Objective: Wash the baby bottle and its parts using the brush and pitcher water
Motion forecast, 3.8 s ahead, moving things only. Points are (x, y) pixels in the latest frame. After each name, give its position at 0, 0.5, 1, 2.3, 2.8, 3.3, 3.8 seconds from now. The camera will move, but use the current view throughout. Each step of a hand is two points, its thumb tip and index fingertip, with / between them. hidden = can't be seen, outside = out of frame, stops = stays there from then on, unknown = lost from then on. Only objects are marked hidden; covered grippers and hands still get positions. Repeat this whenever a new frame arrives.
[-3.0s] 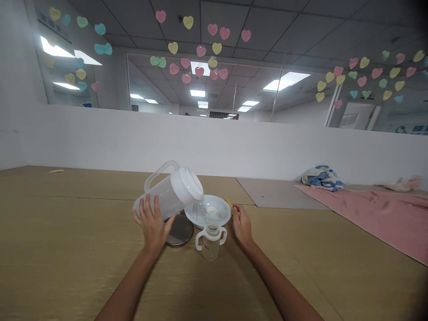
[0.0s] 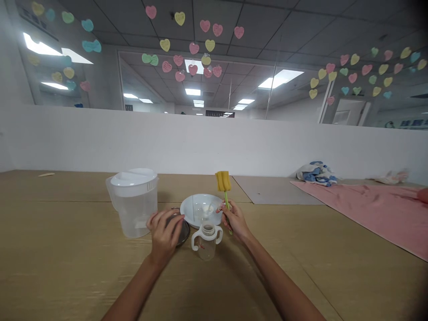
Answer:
yellow sponge bottle brush: (225, 188) (213, 194) (208, 198) (202, 210) (206, 207) (197, 211) (214, 202)
small clear bottle straw piece: hidden hidden hidden (168, 213) (165, 211) (180, 221) (175, 212)
left hand: (178, 221)/(182, 217) (191, 225)/(195, 221) (196, 227)/(201, 220) (179, 210)/(182, 208) (178, 210)/(180, 208) (184, 214)/(184, 214) (176, 217)/(174, 227)
right hand: (221, 204)/(221, 205) (213, 211)/(211, 210) (210, 218)/(208, 214) (221, 213)/(214, 210) (224, 211)/(217, 208) (223, 216)/(210, 209) (232, 211)/(224, 205)

